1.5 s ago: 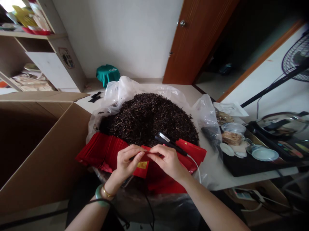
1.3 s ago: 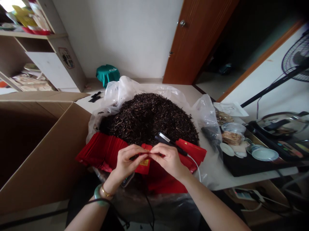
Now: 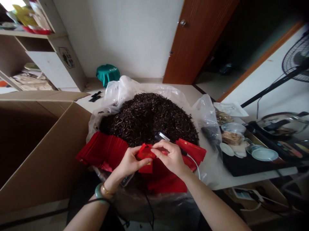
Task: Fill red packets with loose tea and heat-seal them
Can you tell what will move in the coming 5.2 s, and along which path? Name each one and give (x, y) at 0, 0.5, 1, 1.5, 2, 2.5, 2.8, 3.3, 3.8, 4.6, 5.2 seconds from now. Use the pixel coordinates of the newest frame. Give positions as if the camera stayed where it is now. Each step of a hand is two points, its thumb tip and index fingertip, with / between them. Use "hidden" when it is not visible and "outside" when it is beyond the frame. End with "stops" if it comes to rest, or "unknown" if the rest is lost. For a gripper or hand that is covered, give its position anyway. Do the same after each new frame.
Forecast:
black handheld heat sealer: (171, 144) (171, 144) (171, 144) (169, 143) (168, 143) (168, 138) (160, 146) (156, 151) stops
left hand: (152, 159)/(151, 155) (152, 160)/(147, 160) (155, 164)/(151, 159) (153, 157)/(153, 156) (151, 157)/(150, 155) (152, 158)/(150, 154) (153, 159)/(151, 157) (157, 161)/(154, 159) (157, 161)/(151, 161) stops
right hand: (152, 149)/(151, 150) (149, 154)/(146, 151) (152, 148)/(151, 152) (162, 142)/(159, 134) (165, 145)/(165, 138) (161, 142)/(163, 131) (154, 156)/(153, 139) (151, 158)/(148, 147) (152, 155)/(150, 148) stops

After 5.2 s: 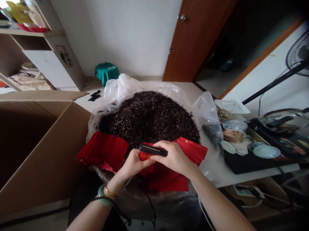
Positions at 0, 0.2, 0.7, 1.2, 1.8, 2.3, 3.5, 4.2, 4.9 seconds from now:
red tea packet with gold label: (146, 158) (146, 159) (146, 159) (145, 159) (142, 157) (143, 159) (145, 159) (130, 150) (126, 143)
black handheld heat sealer: (156, 150) (156, 150) (156, 149) (156, 149) (164, 150) (159, 152) (164, 151) stops
red tea packet with gold label: hidden hidden hidden hidden (150, 160) hidden hidden (146, 158) (146, 154)
left hand: (158, 160)/(151, 162) (159, 161)/(149, 163) (155, 155)/(152, 153) (151, 152)/(151, 151) (145, 146)/(142, 146) (144, 144)/(144, 149) (149, 149)/(146, 152) (132, 140)/(134, 135) (143, 146)/(146, 145)
right hand: (152, 156)/(150, 149) (152, 155)/(151, 149) (152, 154)/(152, 149) (152, 154)/(152, 149) (164, 156)/(160, 145) (155, 150)/(153, 146) (148, 156)/(147, 142) (147, 166)/(139, 151) (148, 154)/(146, 158)

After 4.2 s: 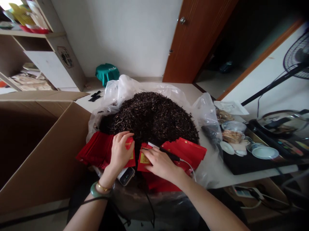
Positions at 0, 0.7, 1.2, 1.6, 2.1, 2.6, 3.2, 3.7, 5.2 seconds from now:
red tea packet with gold label: (129, 150) (127, 143) stops
red tea packet with gold label: (145, 158) (145, 154) (148, 152) (147, 148) (146, 151) (147, 154) (146, 157) (147, 155) (149, 154)
left hand: (132, 140)/(134, 135) (143, 146)/(146, 145) (145, 148)/(146, 144) (140, 142)/(138, 132) (144, 146)/(144, 140) (147, 146)/(144, 147) (149, 148)/(145, 149) (148, 148)/(145, 149) (147, 149)/(146, 152)
right hand: (146, 166)/(139, 151) (148, 154)/(146, 158) (154, 148)/(150, 150) (148, 158)/(146, 160) (144, 158)/(143, 145) (153, 144)/(150, 135) (154, 144)/(152, 146) (152, 146)/(152, 150) (146, 159)/(146, 164)

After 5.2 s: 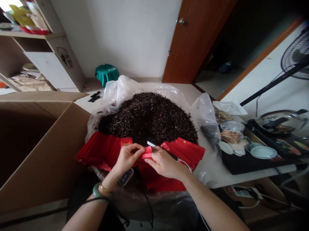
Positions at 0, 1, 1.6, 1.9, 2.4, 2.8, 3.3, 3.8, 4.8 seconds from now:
left hand: (146, 149)/(145, 152) (149, 156)/(150, 143) (148, 155)/(149, 143) (148, 157)/(148, 144) (150, 159)/(148, 143) (151, 159)/(150, 142) (151, 158)/(150, 143) (151, 157)/(150, 143) (150, 154)/(148, 143)
right hand: (144, 159)/(144, 163) (147, 151)/(146, 157) (146, 150)/(143, 156) (146, 151)/(145, 159) (146, 151)/(143, 157) (146, 150)/(148, 158) (147, 149)/(152, 158) (147, 149)/(154, 157) (153, 143)/(149, 155)

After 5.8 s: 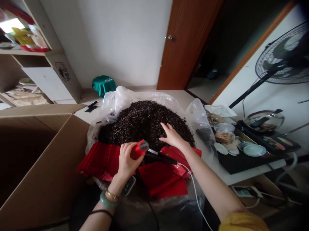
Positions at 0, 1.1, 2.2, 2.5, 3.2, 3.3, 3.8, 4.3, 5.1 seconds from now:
red tea packet with gold label: (139, 150) (136, 147) (133, 146) (132, 150) (134, 148) (134, 149) (137, 148) (139, 150) (144, 155)
pinch of loose tea leaves: hidden (159, 128) (134, 140) hidden hidden hidden hidden hidden hidden
left hand: (142, 151)/(138, 145) (139, 148)/(135, 142) (137, 146)/(132, 140) (136, 146)/(129, 140) (139, 149)/(134, 140) (140, 149)/(134, 138) (140, 151)/(136, 138) (143, 151)/(138, 138) (148, 153)/(145, 148)
right hand: (161, 140)/(161, 124) (157, 133)/(155, 128) (136, 137)/(131, 136) (144, 133)/(141, 131) (137, 154)/(137, 149) (138, 151)/(137, 147) (137, 154)/(138, 145) (145, 152)/(144, 152) (148, 152)/(147, 147)

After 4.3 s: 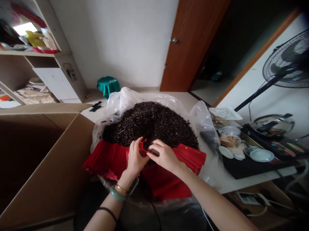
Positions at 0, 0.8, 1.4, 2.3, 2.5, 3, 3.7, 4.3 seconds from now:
red tea packet with gold label: (143, 150) (148, 154) (148, 156) (147, 159) (147, 159) (148, 160) (147, 163) (147, 164)
left hand: (147, 151)/(142, 138) (152, 153)/(150, 148) (148, 149)/(145, 144) (145, 148)/(142, 152) (147, 150)/(142, 142) (148, 152)/(146, 151) (150, 152)/(147, 156) (150, 153)/(148, 152)

